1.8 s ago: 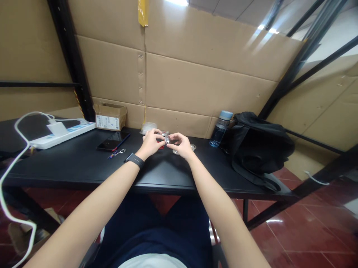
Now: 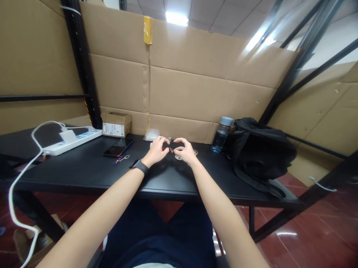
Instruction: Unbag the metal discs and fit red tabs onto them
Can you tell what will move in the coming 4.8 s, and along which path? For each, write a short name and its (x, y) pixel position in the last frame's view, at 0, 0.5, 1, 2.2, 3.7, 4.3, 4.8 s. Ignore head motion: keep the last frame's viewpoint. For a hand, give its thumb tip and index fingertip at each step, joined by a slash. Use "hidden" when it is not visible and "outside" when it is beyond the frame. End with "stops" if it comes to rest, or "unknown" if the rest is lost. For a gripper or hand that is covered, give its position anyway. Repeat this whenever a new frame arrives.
metal disc with red tab: (178, 157) (178, 157) (178, 157) (175, 151) (174, 149) (177, 150) (178, 150)
metal disc: (171, 147) (169, 153) (167, 155) (172, 150) (172, 149) (176, 150) (176, 150)
left hand: (169, 149)/(171, 145) (170, 157)/(173, 153) (169, 153)/(169, 154) (171, 150)/(171, 151) (170, 150)/(171, 150) (155, 148)/(156, 147) (151, 147)/(152, 143)
right hand: (175, 151)/(175, 143) (177, 152)/(174, 143) (180, 156)/(179, 153) (174, 150)/(176, 144) (172, 155)/(171, 144) (175, 156)/(175, 146) (176, 156)/(174, 147)

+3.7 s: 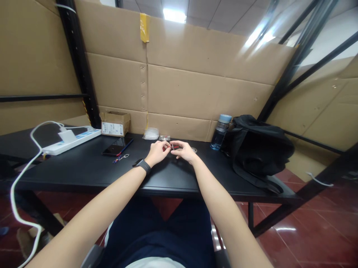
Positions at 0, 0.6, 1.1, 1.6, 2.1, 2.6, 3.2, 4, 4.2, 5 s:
metal disc with red tab: (173, 147) (176, 148) (176, 148) (176, 148) (181, 144) (183, 144) (183, 152) (182, 155) (182, 155) hidden
metal disc: (171, 147) (175, 148) (175, 148) (175, 148) (180, 144) (182, 144) (182, 152) (181, 155) (181, 155) hidden
small clear plastic bag: hidden hidden hidden hidden (166, 140) (176, 151) stops
left hand: (169, 148)/(170, 148) (154, 146)/(155, 145) (151, 146)/(151, 142) (149, 144)/(149, 140) (162, 145)/(164, 142) (179, 161)/(177, 161) (177, 161)/(180, 154) (177, 162)/(182, 161) (177, 162)/(182, 161) (174, 164)/(180, 162)
right hand: (171, 153)/(170, 142) (174, 154)/(174, 144) (175, 154)/(173, 145) (175, 154)/(173, 145) (178, 149)/(178, 139) (182, 151)/(181, 140) (183, 159)/(182, 150) (184, 162)/(182, 154) (185, 162)/(182, 155) (185, 163)/(184, 158)

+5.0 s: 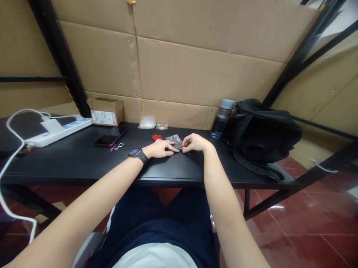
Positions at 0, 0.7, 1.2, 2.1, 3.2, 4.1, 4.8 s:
left hand: (172, 154)/(178, 151) (172, 154)/(179, 152) (173, 154)/(179, 153) (160, 140)/(168, 135) (169, 140)/(168, 139) (171, 144)/(171, 144) (171, 143)/(169, 144)
right hand: (184, 153)/(182, 147) (180, 147)/(178, 141) (178, 141)/(178, 136) (175, 143)/(174, 142) (180, 142)/(182, 143) (181, 144)/(178, 142) unknown

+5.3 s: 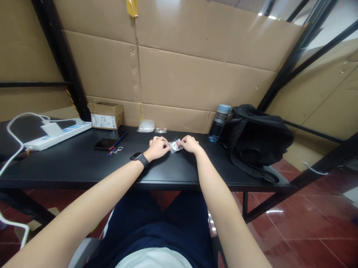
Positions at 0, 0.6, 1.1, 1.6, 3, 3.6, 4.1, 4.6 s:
small clear plastic bag: (175, 147) (175, 147) (172, 134) stops
left hand: (170, 147)/(168, 151) (154, 135)/(155, 138) (149, 136)/(150, 139) (152, 137)/(153, 140) (158, 145)/(157, 143) (158, 145)/(158, 146) stops
right hand: (180, 143)/(181, 147) (179, 150)/(177, 147) (176, 141)/(174, 138) (174, 138)/(169, 131) (188, 145)/(188, 139) stops

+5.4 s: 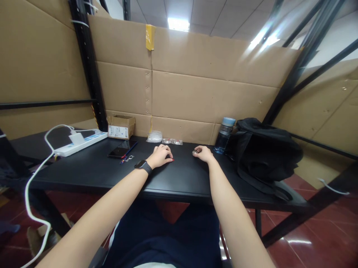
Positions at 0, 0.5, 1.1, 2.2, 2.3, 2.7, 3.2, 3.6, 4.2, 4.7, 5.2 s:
metal disc: (195, 153) (195, 152) (194, 148) (177, 145) (176, 145) (175, 145) (175, 145) (176, 144) (176, 147) (177, 149) (177, 150)
red tab: (173, 159) (172, 159) (173, 155) (177, 151) (176, 150) (174, 149) (174, 149) (174, 148) (175, 151) (177, 154) (177, 155)
left hand: (172, 159)/(172, 159) (173, 159)/(172, 160) (173, 154)/(173, 155) (175, 149)/(176, 148) (174, 149)/(176, 148) (174, 149)/(175, 149) (173, 148)/(174, 148) (172, 148)/(173, 148) (173, 145)/(174, 146) (176, 157)/(177, 155) (175, 155)/(175, 155)
right hand: (194, 155)/(195, 150) (194, 155)/(194, 150) (193, 151)/(193, 145) (177, 154)/(178, 141) (177, 154)/(178, 141) (176, 153)/(178, 142) (175, 153)/(177, 142) (177, 149)/(180, 140) (177, 151)/(179, 142) (178, 153)/(178, 144) (180, 154)/(177, 147)

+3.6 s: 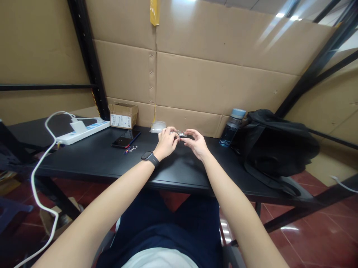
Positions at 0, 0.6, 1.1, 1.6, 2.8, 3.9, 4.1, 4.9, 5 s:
metal disc: (182, 136) (182, 139) (182, 141) (183, 142) (185, 158) stops
red tab: (180, 140) (181, 143) (182, 146) (182, 148) (184, 154) stops
metal disc: hidden hidden hidden hidden (200, 146) (200, 145) (200, 145) (202, 140) (200, 139)
red tab: hidden hidden hidden hidden (172, 145) (174, 147) (176, 147) (179, 149) (179, 146)
left hand: (178, 139)/(178, 139) (179, 137)/(179, 138) (182, 149)/(182, 147) (181, 147)/(181, 148) (172, 146)/(172, 145) (174, 147)/(173, 146) (175, 148)/(175, 149) (177, 147)/(176, 149) (177, 146)/(177, 146)
right hand: (184, 141)/(187, 132) (183, 143)/(185, 134) (184, 145)/(184, 136) (185, 147)/(183, 138) unknown

